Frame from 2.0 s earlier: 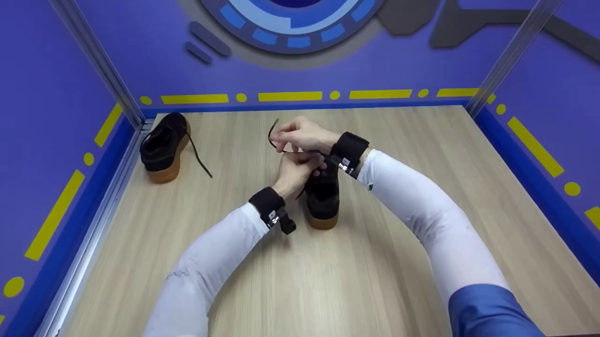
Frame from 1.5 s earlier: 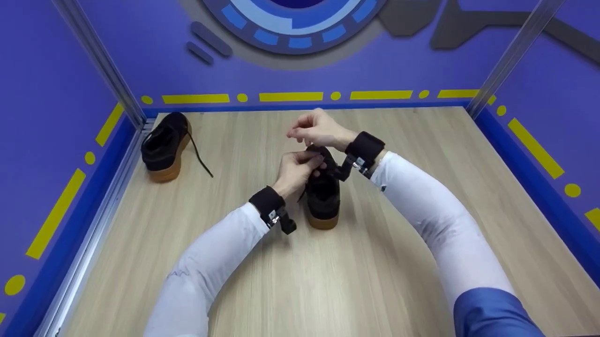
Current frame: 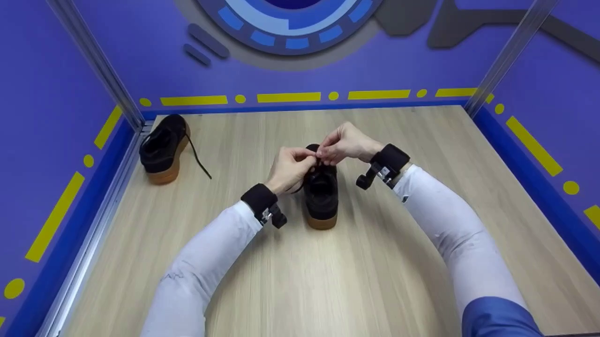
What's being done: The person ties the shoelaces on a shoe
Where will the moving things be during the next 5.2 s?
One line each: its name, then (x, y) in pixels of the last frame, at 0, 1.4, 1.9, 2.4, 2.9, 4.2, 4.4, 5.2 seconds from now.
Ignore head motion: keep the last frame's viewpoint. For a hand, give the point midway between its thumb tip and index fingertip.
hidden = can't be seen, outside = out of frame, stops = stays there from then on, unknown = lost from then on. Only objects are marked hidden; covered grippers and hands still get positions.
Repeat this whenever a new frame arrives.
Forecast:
left hand: (320, 162) (311, 165) (313, 162) (319, 163) (324, 162) (332, 166) (333, 166) (336, 175)

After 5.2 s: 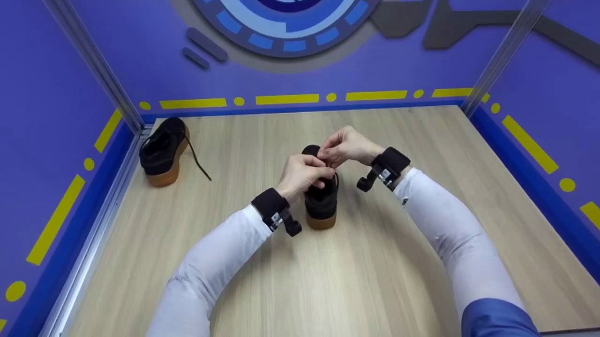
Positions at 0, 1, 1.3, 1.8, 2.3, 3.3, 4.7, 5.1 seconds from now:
left hand: (335, 175) (321, 175) (325, 173) (327, 170) (328, 168) (323, 163) stops

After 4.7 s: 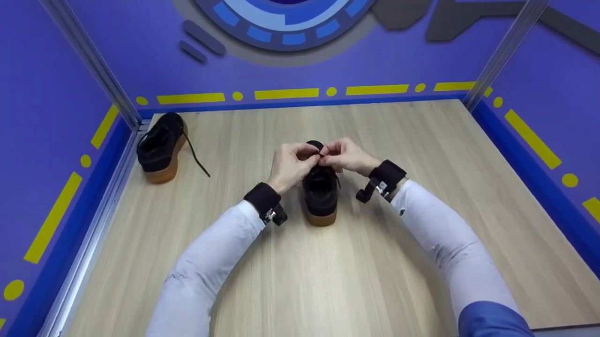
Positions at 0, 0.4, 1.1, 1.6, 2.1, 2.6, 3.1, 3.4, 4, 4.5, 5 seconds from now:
black shoe with gum sole: (320, 184) (320, 184) (320, 184) (320, 184) (318, 183) (319, 183) (318, 183) (319, 183) (319, 182) (321, 177) (323, 169)
left hand: (322, 157) (322, 159) (322, 157) (321, 156) (303, 167) (304, 169) (297, 163) (307, 163) (314, 162) (309, 161) (311, 154)
right hand: (324, 165) (325, 162) (324, 158) (324, 158) (339, 166) (337, 169) (337, 162) (339, 166) (336, 165) (336, 159) (339, 154)

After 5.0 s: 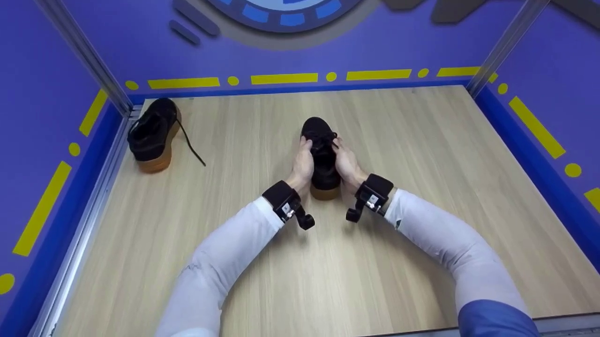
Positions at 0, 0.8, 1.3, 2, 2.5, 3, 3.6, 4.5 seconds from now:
black shoe with gum sole: (322, 158) (324, 148) (325, 142) (327, 133) (329, 128) stops
left hand: (310, 143) (315, 136) (316, 130) (318, 121) (321, 116) (322, 114) (316, 116) (278, 144)
right hand: (339, 142) (334, 133) (335, 128) (336, 120) (340, 115) (340, 114) (343, 118) (336, 132)

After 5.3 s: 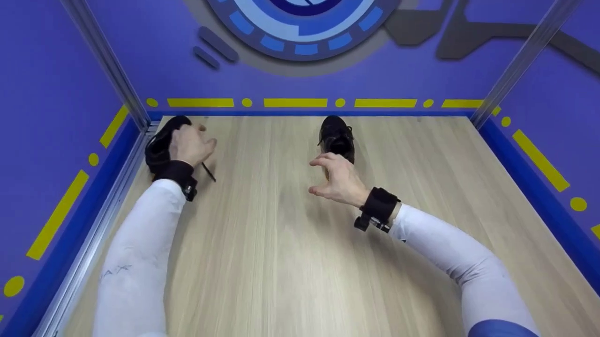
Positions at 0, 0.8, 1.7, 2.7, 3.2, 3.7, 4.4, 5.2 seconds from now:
black shoe with gum sole: (164, 147) (172, 144) (179, 145) (193, 154) (207, 158) (225, 163) (258, 172) (280, 180)
left hand: (214, 139) (178, 141) (185, 148) (199, 153) (211, 157) (230, 161) (262, 173) (287, 184)
right hand: (314, 181) (307, 190) (303, 192) (292, 184) (290, 182) (286, 180) (285, 176) (290, 173)

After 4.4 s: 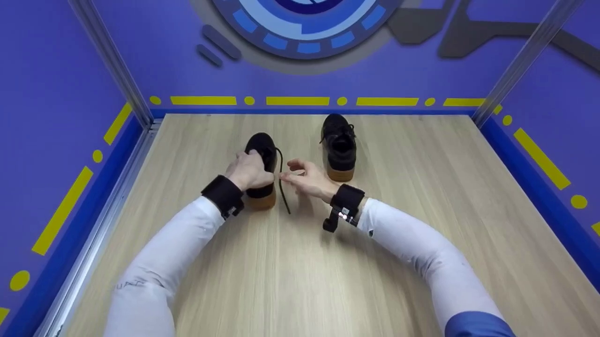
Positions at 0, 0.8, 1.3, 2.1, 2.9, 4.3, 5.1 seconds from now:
black shoe with gum sole: (262, 169) (283, 177) (294, 185) (310, 205) (310, 209) stops
left hand: (265, 170) (290, 181) (303, 189) (322, 214) (305, 210) (308, 158) (327, 159)
right hand: (288, 173) (292, 170) (305, 181) (323, 199) (331, 198) (341, 158) (333, 141)

